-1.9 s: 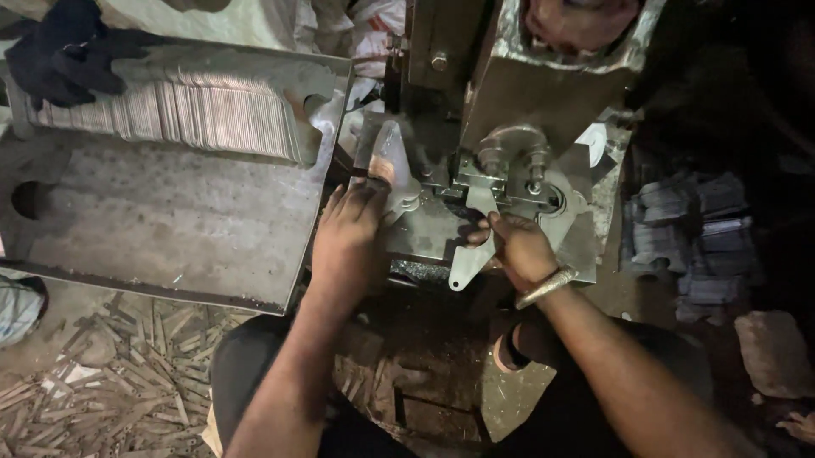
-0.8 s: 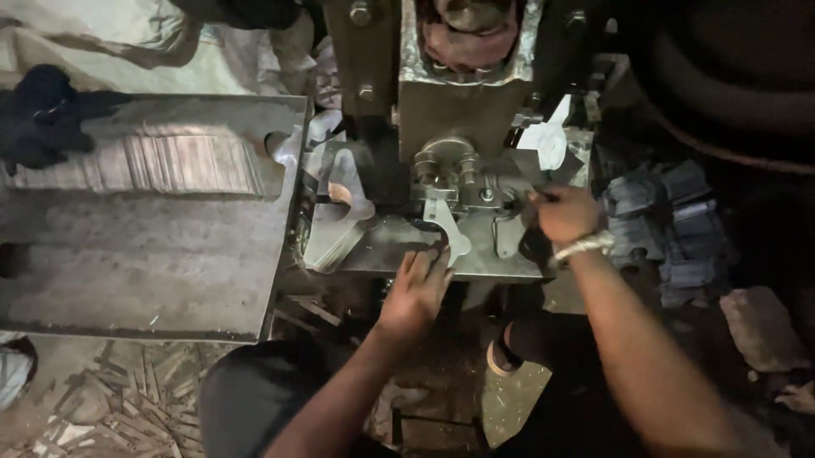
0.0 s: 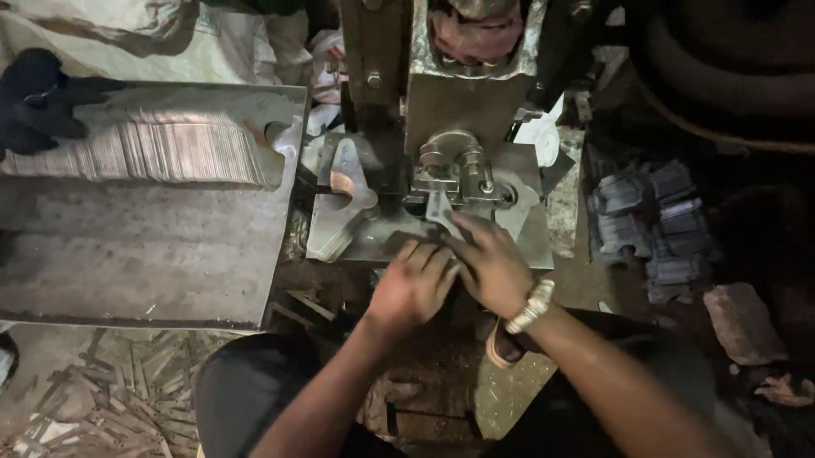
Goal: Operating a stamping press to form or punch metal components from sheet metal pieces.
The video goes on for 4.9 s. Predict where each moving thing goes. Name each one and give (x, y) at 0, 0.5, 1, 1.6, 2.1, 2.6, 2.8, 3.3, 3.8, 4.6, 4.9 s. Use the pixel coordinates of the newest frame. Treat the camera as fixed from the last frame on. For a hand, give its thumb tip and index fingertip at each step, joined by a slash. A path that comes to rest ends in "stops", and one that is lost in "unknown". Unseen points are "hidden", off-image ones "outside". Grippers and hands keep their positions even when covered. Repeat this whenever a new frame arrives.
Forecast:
flat notched metal plate: (448, 232) (452, 232) (453, 227) (527, 222) (527, 199) (525, 190) (525, 190) (525, 190) (525, 190) hidden hidden
flat notched metal plate: (360, 197) (360, 197) (369, 184) (457, 226) (459, 231) (448, 231) (444, 256) (449, 226) (454, 225) (530, 200) (528, 190)
flat notched metal plate: hidden hidden hidden (360, 192) (360, 192) (360, 192) (360, 192) (360, 192) (375, 191) (458, 230) (457, 230)
left hand: (452, 269)/(448, 248) (354, 223)/(346, 195) (378, 235)/(378, 209) (453, 260)/(452, 237) (453, 265)/(450, 244) (452, 267)/(444, 245) (413, 259)/(405, 225) (340, 231)/(344, 193) (371, 228)/(372, 204) (453, 266)/(452, 242) (450, 269)/(455, 243)
right hand: (461, 262)/(448, 231) (457, 216)/(447, 225) (458, 211)/(447, 220) (533, 215)/(538, 209) (532, 184)/(551, 171) (460, 259)/(446, 231) (458, 265)/(453, 260) (453, 207)/(448, 219) (460, 211)/(454, 221) (531, 188)/(540, 187) (530, 193)/(533, 183)

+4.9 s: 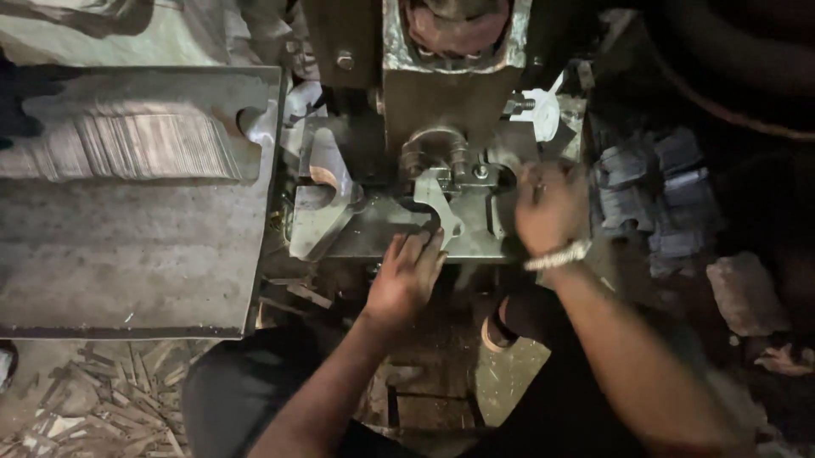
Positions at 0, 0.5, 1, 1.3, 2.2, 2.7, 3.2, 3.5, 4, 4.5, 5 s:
flat notched metal plate: (446, 225) (437, 248) (445, 222) (446, 225) (525, 189) (525, 183) (525, 183) (525, 183) (525, 183) (525, 183) hidden
flat notched metal plate: (344, 192) (344, 192) (344, 192) (342, 187) (447, 225) (447, 227) (447, 266) (442, 226) (441, 223) (495, 229) (526, 192)
flat notched metal plate: hidden hidden hidden hidden (348, 190) (348, 190) (348, 190) (348, 190) (343, 184) (439, 226) (450, 227)
left hand: (440, 267)/(445, 240) (426, 274)/(413, 226) (334, 229)/(329, 197) (339, 229)/(335, 199) (446, 261)/(441, 233) (444, 263)/(440, 237) (373, 244)/(364, 210) (339, 223)/(328, 197) (336, 224)/(330, 194) (422, 271)/(428, 242) (445, 264)/(446, 238)
right hand: (523, 183)/(527, 173) (457, 266)/(449, 258) (449, 205)/(444, 221) (449, 205)/(441, 216) (527, 178)/(533, 172) (470, 244)/(456, 215) (448, 259)/(443, 261) (450, 208)/(437, 221) (445, 204)/(434, 215) (501, 223)/(497, 226) (525, 179)/(532, 174)

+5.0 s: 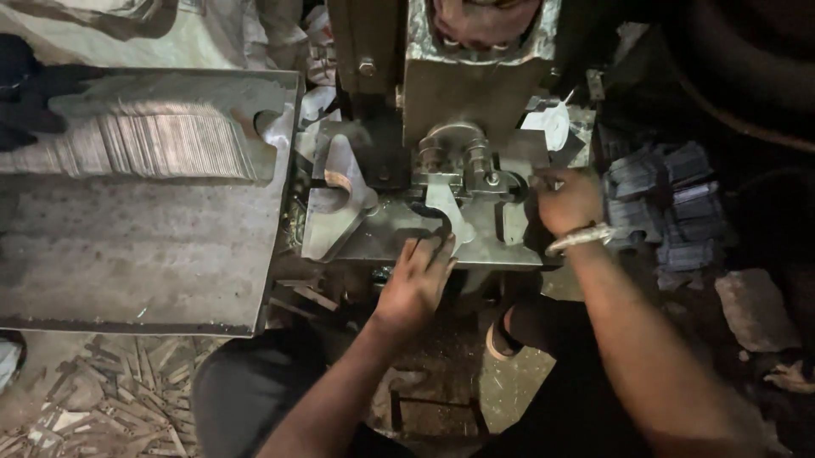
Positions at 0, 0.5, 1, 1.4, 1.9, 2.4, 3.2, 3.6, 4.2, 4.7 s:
flat notched metal plate: (457, 228) (455, 228) (455, 237) (452, 224) (452, 239) (535, 190) (537, 184) (537, 184) (537, 184) hidden
flat notched metal plate: (358, 196) (358, 196) (358, 196) (351, 187) (431, 225) (458, 223) (453, 232) (459, 238) (452, 226) (523, 224)
flat notched metal plate: hidden hidden hidden hidden (352, 191) (352, 191) (352, 191) (352, 191) (350, 188) (452, 225)
left hand: (451, 265)/(453, 238) (451, 267)/(450, 243) (348, 227)/(341, 191) (335, 225)/(336, 191) (415, 271)/(421, 243) (454, 256)/(451, 231) (458, 268)/(448, 239) (355, 226)/(341, 193) (356, 227)/(353, 200) (450, 259)/(446, 235)
right hand: (532, 180)/(539, 176) (462, 260)/(449, 224) (460, 217)/(450, 231) (457, 202)/(447, 215) (465, 219)/(460, 225) (541, 182)/(550, 178) (465, 260)/(449, 227) (460, 219)/(451, 237) (454, 205)/(445, 215) (529, 219)/(526, 212)

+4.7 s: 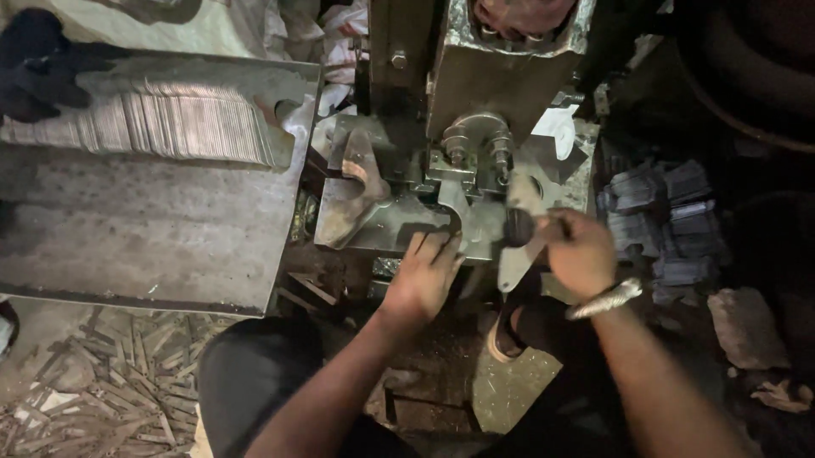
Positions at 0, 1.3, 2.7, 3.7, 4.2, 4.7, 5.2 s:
flat notched metal plate: (535, 230) (551, 196) hidden hidden hidden hidden hidden
flat notched metal plate: (466, 228) (460, 263) (555, 225) (551, 192) stops
flat notched metal plate: (371, 188) (371, 188) (472, 229) (465, 232) (467, 233) (465, 228) (519, 237)
flat notched metal plate: hidden hidden (375, 192) (375, 192) (375, 192) (378, 186) (466, 229)
left hand: (461, 262)/(459, 238) (430, 258)/(422, 221) (466, 266)/(465, 241) (461, 268)/(460, 248) (364, 217)/(355, 193) (372, 221)/(369, 193) (458, 266)/(457, 238)
right hand: (541, 226)/(538, 219) (474, 267)/(471, 265) (557, 214)/(561, 210) (470, 258)/(458, 228) (472, 214)/(458, 225) (468, 208)/(458, 220) (524, 230)/(526, 227)

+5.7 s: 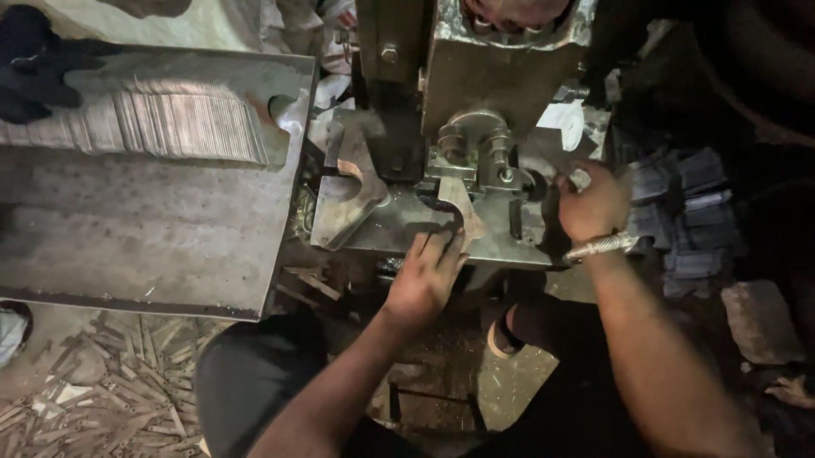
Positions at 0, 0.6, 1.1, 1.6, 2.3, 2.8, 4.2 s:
flat notched metal plate: (469, 223) (465, 230) (465, 230) (462, 223) (558, 210) (557, 189) (557, 189)
flat notched metal plate: (369, 186) (369, 186) (369, 186) (369, 183) (470, 223) (470, 224) (461, 224)
left hand: (463, 262)/(461, 234) (458, 271)/(458, 246) (356, 218)/(349, 192) (347, 224)/(351, 189) (459, 269)/(463, 246) (464, 263)/(463, 233) (361, 223)/(358, 193)
right hand: (559, 177)/(573, 165) (469, 260)/(459, 226) (470, 213)/(459, 223) (470, 202)/(458, 212) (562, 202)/(568, 196) (572, 189)/(577, 173) (470, 205)/(458, 215)

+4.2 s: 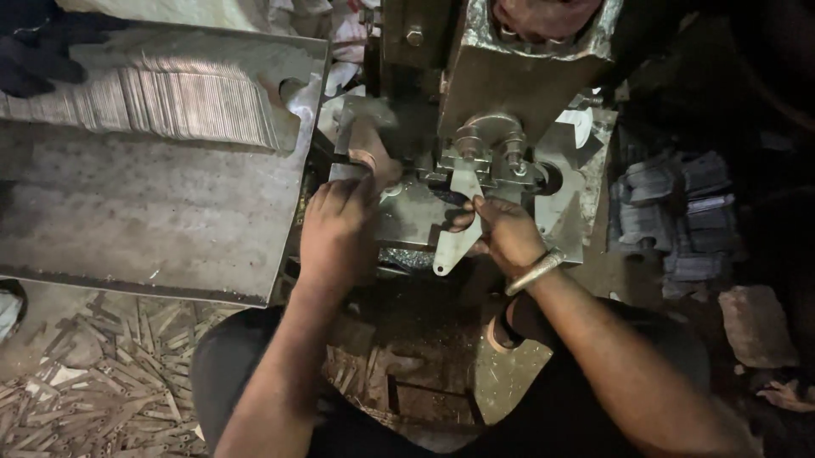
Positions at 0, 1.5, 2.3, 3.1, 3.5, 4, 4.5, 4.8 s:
flat notched metal plate: (469, 218) (567, 182) (567, 182) (567, 182) hidden hidden hidden hidden
flat notched metal plate: (381, 170) (472, 220) (468, 218) (517, 236) (565, 191) (568, 182) stops
flat notched metal plate: hidden (382, 179) (382, 179) (476, 223) (479, 221) (475, 220) (466, 263) (467, 221)
left hand: (371, 212)/(370, 182) (468, 257)/(468, 231) (361, 225)/(364, 180) (455, 263)/(465, 235) (472, 260)/(472, 230) (469, 259)/(470, 230) (402, 232)/(398, 199) (369, 214)/(361, 181)
right hand: (479, 199)/(466, 209) (485, 250)/(475, 214) (478, 198)/(466, 206) (527, 229)/(528, 227) (577, 175)/(582, 170) (504, 231)/(500, 210) (469, 259)/(465, 260) (478, 199)/(464, 210)

